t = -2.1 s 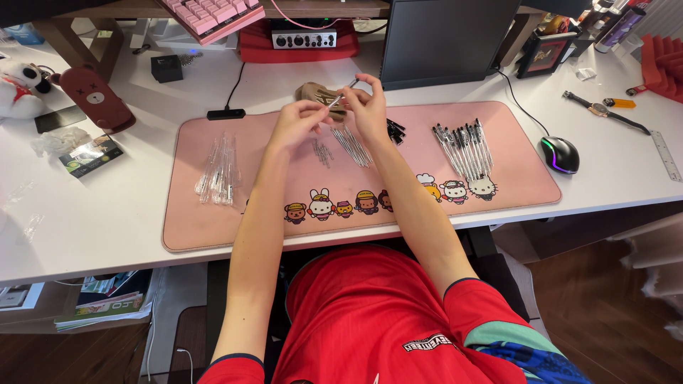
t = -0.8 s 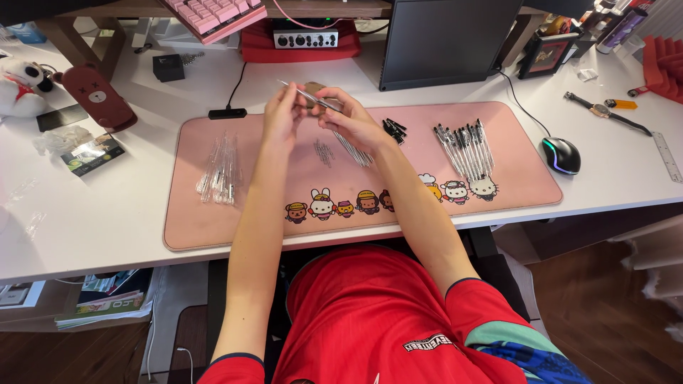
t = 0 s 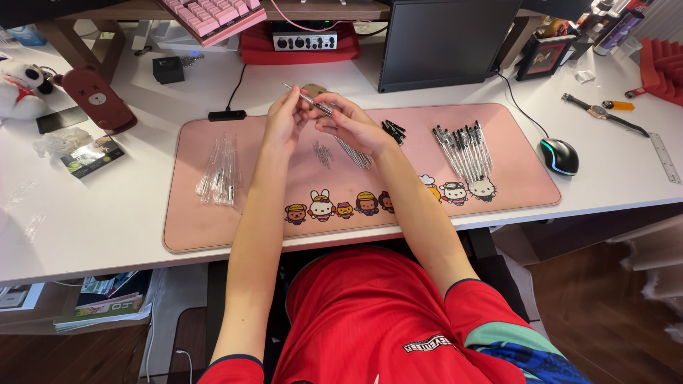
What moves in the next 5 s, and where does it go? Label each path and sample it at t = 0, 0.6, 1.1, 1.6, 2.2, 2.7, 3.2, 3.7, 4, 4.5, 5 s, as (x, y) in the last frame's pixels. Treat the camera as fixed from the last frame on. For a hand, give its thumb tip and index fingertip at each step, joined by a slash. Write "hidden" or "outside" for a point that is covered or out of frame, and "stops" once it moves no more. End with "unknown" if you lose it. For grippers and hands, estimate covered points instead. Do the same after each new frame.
clear pen with black cap: (309, 100) (310, 100) (316, 103) (309, 102) (329, 101) (311, 90) (300, 99) (309, 106) (313, 106) (314, 110) (326, 120)
left hand: (297, 85)/(306, 92) (295, 85)/(305, 92) (298, 85)/(309, 92) (307, 88)/(319, 98) (308, 89)/(320, 102) (300, 84)/(303, 85) (293, 85)/(279, 74) (303, 89)/(296, 78) (307, 88)/(299, 79) (308, 93)/(297, 81) (327, 106)/(322, 90)
right hand: (332, 109)/(315, 97) (338, 100)/(318, 98) (339, 99)/(319, 98) (338, 91)/(322, 79) (343, 89)/(341, 95) (337, 96)/(335, 97) (335, 91)/(324, 92) stops

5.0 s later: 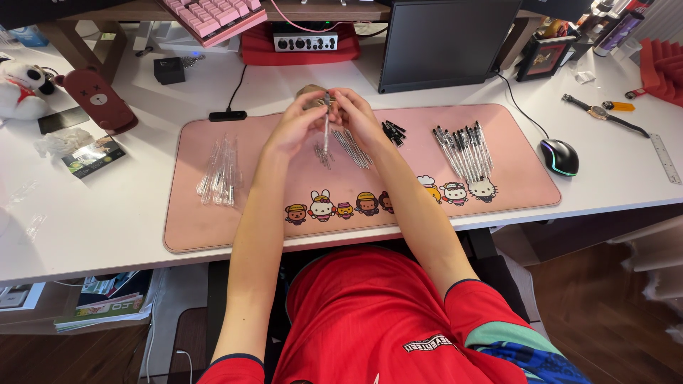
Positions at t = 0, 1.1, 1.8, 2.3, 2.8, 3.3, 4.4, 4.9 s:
clear pen with black cap: (327, 121) (322, 83) (317, 113) (323, 97) (324, 84) (312, 110) (436, 146) (440, 144)
left hand: (328, 107)/(323, 91) (264, 73)/(297, 80) (322, 97)/(331, 109) (296, 87)/(314, 97) (292, 84)/(296, 84) (289, 82)/(290, 84) (312, 96)/(311, 92) (290, 86)/(289, 85)
right hand: (336, 92)/(327, 92) (359, 82)/(359, 86) (340, 88)/(329, 92) (354, 83)/(347, 84) (358, 82)/(354, 86) (331, 136)/(331, 130) (444, 164)/(452, 169) (430, 152)/(435, 158)

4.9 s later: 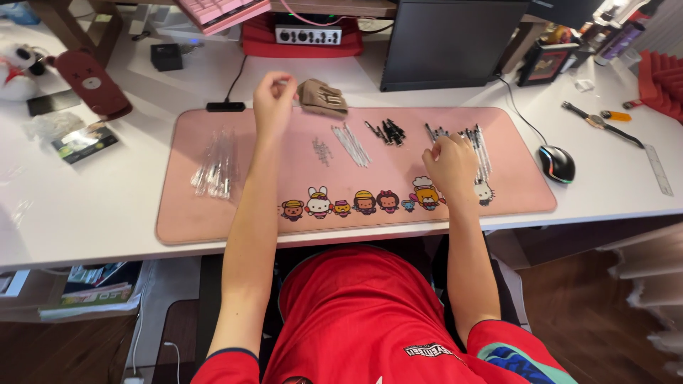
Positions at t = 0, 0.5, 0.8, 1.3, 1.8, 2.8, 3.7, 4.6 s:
brown cloth: (322, 98) (322, 98) (322, 98) (322, 94) (315, 94) (350, 75) (340, 82) (334, 83)
clear empty pen barrel: hidden hidden hidden hidden hidden (321, 67) (334, 78) (340, 77)
left hand: (294, 79)/(293, 78) (238, 154)/(236, 157) (238, 155)/(238, 162) (237, 158)/(242, 164) (242, 155)/(245, 163) (314, 88)/(320, 92) (326, 103)/(325, 102) (330, 101)/(323, 101)
right hand: (431, 153)/(436, 159) (397, 145)/(406, 148) (349, 113)/(358, 103) (335, 106)/(334, 97) (324, 106)/(318, 92) (353, 87)/(357, 53) (331, 85)/(326, 87) (332, 83)/(327, 92)

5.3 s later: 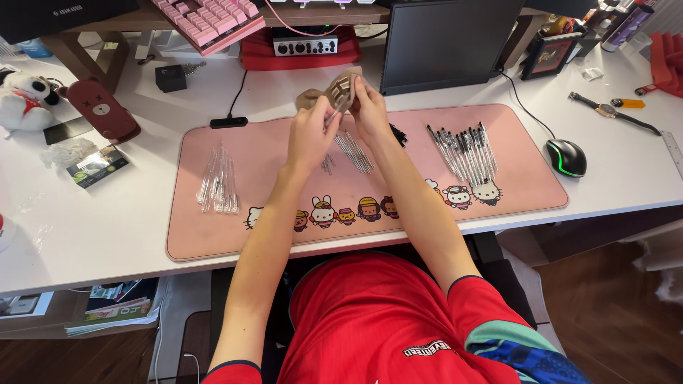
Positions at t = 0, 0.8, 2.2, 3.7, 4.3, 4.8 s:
clear empty pen barrel: (337, 102) (341, 92) (341, 107) (308, 94) (324, 96) (334, 99)
left hand: (340, 114)/(331, 116) (336, 111)/(326, 115) (345, 117)/(334, 122) (306, 90)/(313, 87) (326, 104)/(321, 103) (330, 107)/(326, 105)
right hand: (355, 76)/(346, 82) (339, 85)/(331, 88) (353, 81)/(343, 85) (350, 84)/(343, 87) (341, 83)/(337, 95) (334, 86)/(330, 96)

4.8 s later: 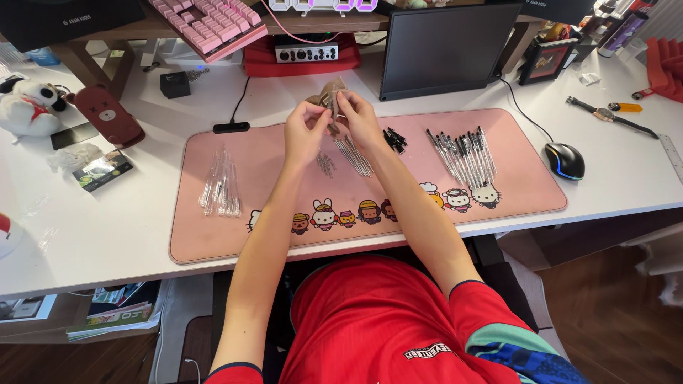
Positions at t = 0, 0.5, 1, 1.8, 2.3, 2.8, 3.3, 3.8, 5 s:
right hand: (334, 92)/(329, 101) (339, 90)/(336, 102) (334, 92)/(331, 105) (342, 87)/(339, 100) (353, 83)/(349, 96) (348, 87)/(348, 96) (331, 95)/(328, 107) (352, 85)/(345, 96) (333, 96)/(328, 106)

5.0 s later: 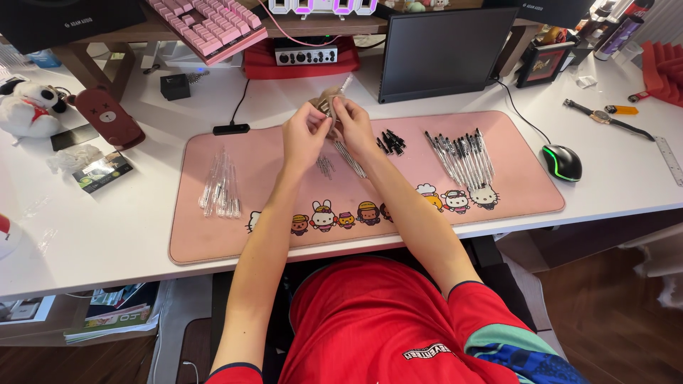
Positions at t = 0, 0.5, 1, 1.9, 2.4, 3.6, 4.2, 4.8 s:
clear empty pen barrel: (337, 97) (338, 99) (339, 95) (325, 90) (332, 110) (304, 99) (327, 106) (328, 110)
left hand: (329, 120)/(324, 118) (331, 121)/(327, 120) (334, 120)/(328, 120) (314, 108)/(317, 112) (331, 120)/(330, 125) (310, 100)/(308, 93) (324, 110)/(319, 104) (330, 117)/(326, 114)
right hand: (333, 98)/(328, 109) (344, 93)/(337, 99) (337, 95)/(331, 103) (342, 92)/(334, 96) (352, 87)/(343, 92) (336, 97)/(332, 103) (343, 90)/(339, 95) (345, 90)/(341, 98)

